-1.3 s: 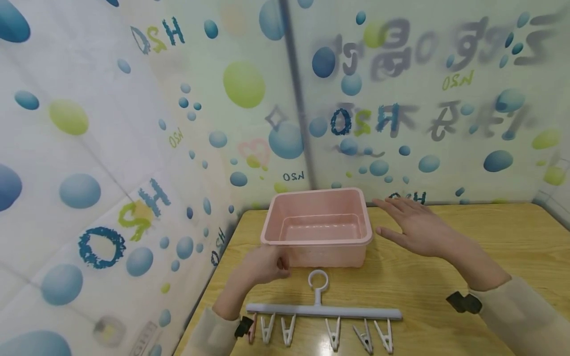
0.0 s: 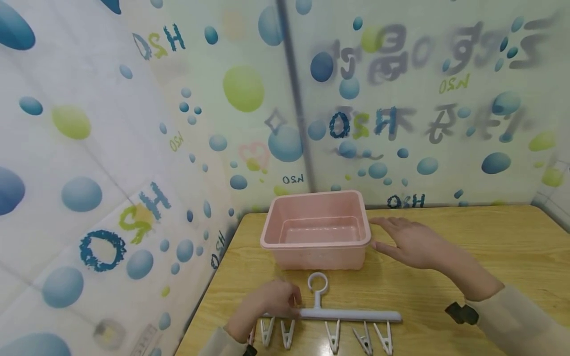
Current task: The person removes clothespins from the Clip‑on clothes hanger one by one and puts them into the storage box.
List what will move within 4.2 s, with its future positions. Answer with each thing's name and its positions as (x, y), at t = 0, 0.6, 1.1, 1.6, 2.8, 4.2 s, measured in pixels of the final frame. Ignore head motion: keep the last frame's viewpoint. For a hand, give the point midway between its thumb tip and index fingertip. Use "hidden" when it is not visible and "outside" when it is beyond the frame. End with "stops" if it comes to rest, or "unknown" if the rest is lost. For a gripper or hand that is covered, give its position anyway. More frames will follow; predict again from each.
white clip hanger with hook: (319, 313) (319, 313) (319, 314) (319, 315) (319, 308) (314, 277)
white clothespin: (386, 340) (386, 340) (386, 339) (389, 338) (391, 337) (389, 301)
gray clothespin: (364, 340) (364, 340) (365, 339) (366, 339) (368, 335) (365, 301)
left hand: (294, 312) (299, 318) (299, 318) (302, 320) (311, 313) (309, 282)
right hand: (367, 232) (366, 239) (367, 242) (365, 247) stops

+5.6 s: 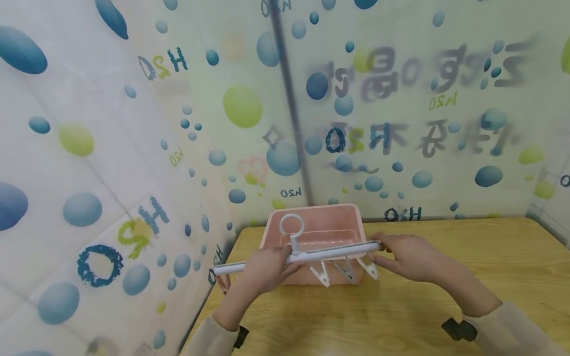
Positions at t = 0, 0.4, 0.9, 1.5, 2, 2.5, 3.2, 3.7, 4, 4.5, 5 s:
white clip hanger with hook: (297, 257) (295, 251) (293, 243) (298, 232) (299, 229) (296, 228) (295, 228) stops
white clothespin: (369, 266) (367, 259) (364, 250) (370, 238) (373, 233) (372, 232) (375, 230) (376, 230) (378, 236) stops
gray clothespin: (347, 271) (344, 263) (342, 253) (351, 245) (353, 241) (352, 240) stops
left hand: (290, 264) (290, 254) (286, 250) (290, 240) (292, 236) (291, 236) (290, 236) (289, 236) stops
right hand: (364, 250) (367, 247) (367, 244) (366, 238) (366, 235) (365, 235) (367, 233) stops

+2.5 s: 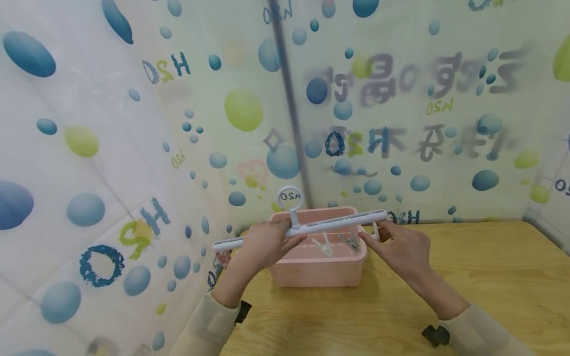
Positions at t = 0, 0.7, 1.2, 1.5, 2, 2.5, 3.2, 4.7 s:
right hand: (364, 236) (366, 234) (368, 232) (368, 232) (371, 230) (369, 232) (362, 241) (338, 234)

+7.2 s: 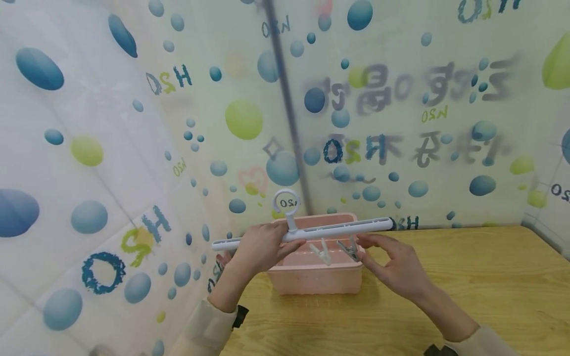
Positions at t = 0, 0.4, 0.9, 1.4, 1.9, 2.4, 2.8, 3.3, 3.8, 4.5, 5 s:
gray clothespin: (350, 250) (352, 250) (352, 250) (350, 250) (351, 249) (354, 247) (357, 246) (360, 242) (361, 247) (363, 253) (363, 253)
right hand: (353, 246) (348, 249) (344, 249) (339, 250) (339, 249) (342, 250) (343, 247) (347, 246) (351, 243) stops

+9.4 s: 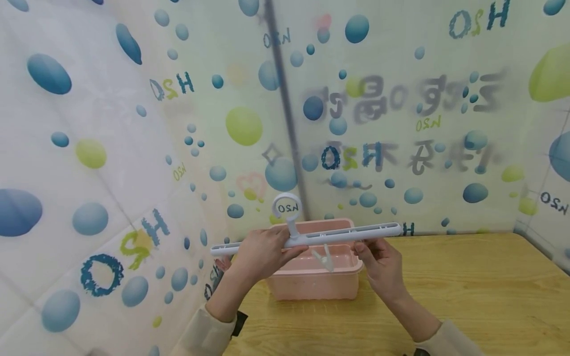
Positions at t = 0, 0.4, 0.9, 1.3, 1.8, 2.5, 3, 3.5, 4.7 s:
gray clothespin: (355, 250) (356, 251) (357, 248) (355, 246) (347, 245) (341, 252) (337, 256) (335, 257) hidden
right hand: (352, 244) (352, 244) (354, 245) (351, 243) (343, 245) (336, 244) (335, 245) (332, 247) (329, 248)

